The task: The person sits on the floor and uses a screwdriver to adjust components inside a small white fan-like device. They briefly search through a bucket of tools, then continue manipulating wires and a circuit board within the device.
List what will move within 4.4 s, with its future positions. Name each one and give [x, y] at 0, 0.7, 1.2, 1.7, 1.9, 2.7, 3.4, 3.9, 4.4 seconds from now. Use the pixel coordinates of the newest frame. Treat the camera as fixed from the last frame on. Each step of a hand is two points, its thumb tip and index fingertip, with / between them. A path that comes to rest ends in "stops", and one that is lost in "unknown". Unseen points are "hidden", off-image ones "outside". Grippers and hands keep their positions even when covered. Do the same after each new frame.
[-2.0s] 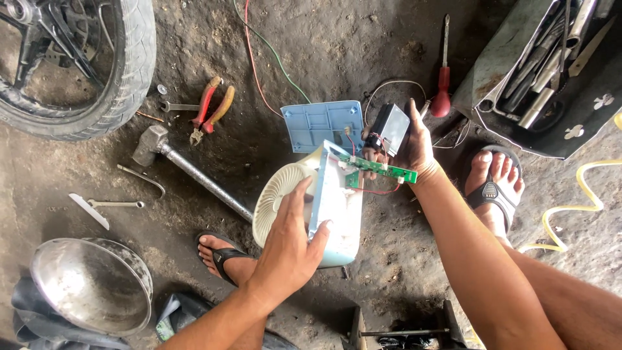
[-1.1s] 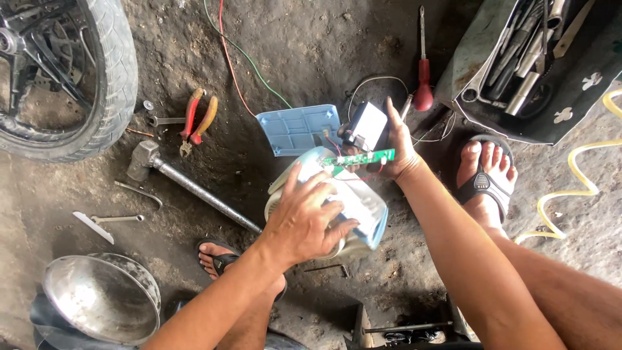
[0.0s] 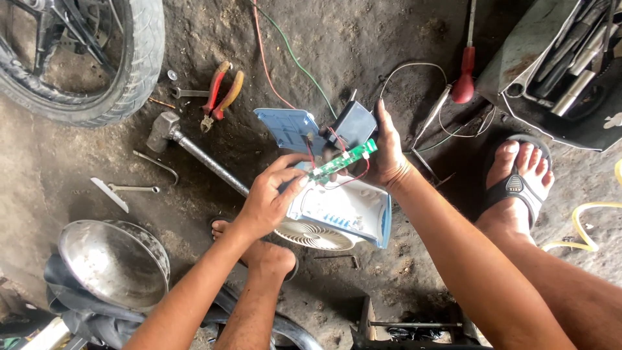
black rectangular battery: [354, 126] [357, 129] [344, 127] [351, 124] [352, 124] [344, 132] stops
narrow green circuit board: [343, 160] [326, 176] [326, 174] [327, 176] stops
blue plastic cover plate: [291, 130] [283, 158] [283, 158] [278, 158] stops
left hand: [238, 225]/[231, 222] [294, 203]/[299, 204] [296, 201]/[299, 203] [296, 204]/[298, 205] [290, 196]/[296, 196] [309, 189]/[305, 193] [305, 188]/[301, 198] [305, 188]/[304, 195] [306, 185]/[299, 197]
right hand: [377, 97]/[344, 122] [392, 95]/[345, 110] [341, 139]/[330, 146] [348, 150]/[338, 143] [347, 146]/[339, 144] [339, 154]/[329, 151] stops

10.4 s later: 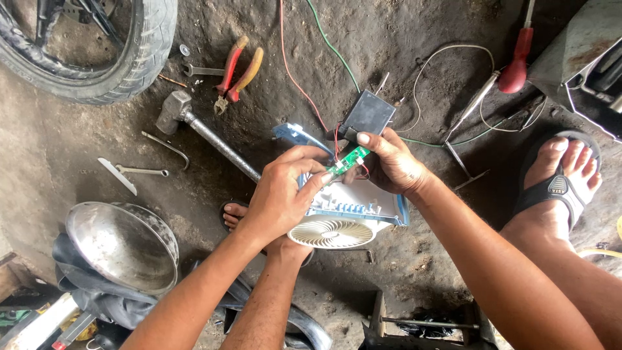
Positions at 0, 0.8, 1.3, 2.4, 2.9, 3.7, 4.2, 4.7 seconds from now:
black rectangular battery: [367, 118] [370, 116] [370, 116] [370, 116] [377, 113] [377, 111] stops
blue plastic cover plate: [302, 139] [304, 138] [303, 138] [305, 138] [308, 131] [310, 126] [313, 124] [313, 122]
left hand: [328, 176]/[327, 180] [327, 175]/[326, 176] [315, 176]/[328, 175] [316, 177]/[329, 173] [311, 169]/[329, 159] [316, 165]/[316, 138] [317, 162]/[315, 139] [318, 162]/[313, 151]
right hand: [362, 136]/[347, 132] [367, 138]/[348, 132] [366, 136]/[348, 131] [367, 135]/[349, 133] [371, 129]/[356, 134] [373, 126]/[360, 129] [376, 123]/[375, 136] [377, 126]/[378, 137]

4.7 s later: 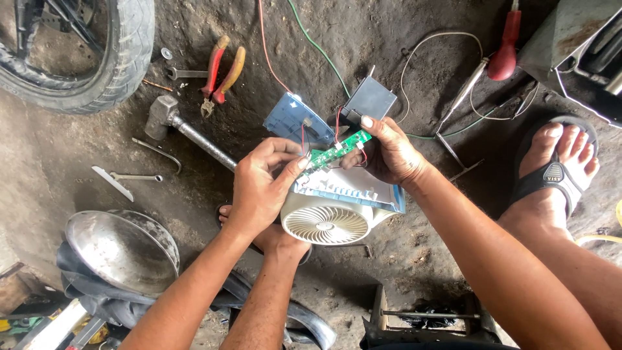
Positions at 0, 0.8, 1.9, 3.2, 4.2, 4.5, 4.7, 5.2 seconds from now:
left hand: [305, 161]/[301, 150] [305, 163]/[306, 162] [302, 168]/[304, 171] [305, 170]/[306, 174] [303, 164]/[306, 171] stops
right hand: [365, 121]/[368, 132] [362, 116]/[364, 124] [364, 121]/[344, 119] [361, 126]/[350, 128] [363, 126]/[347, 127] [363, 126]/[350, 126] stops

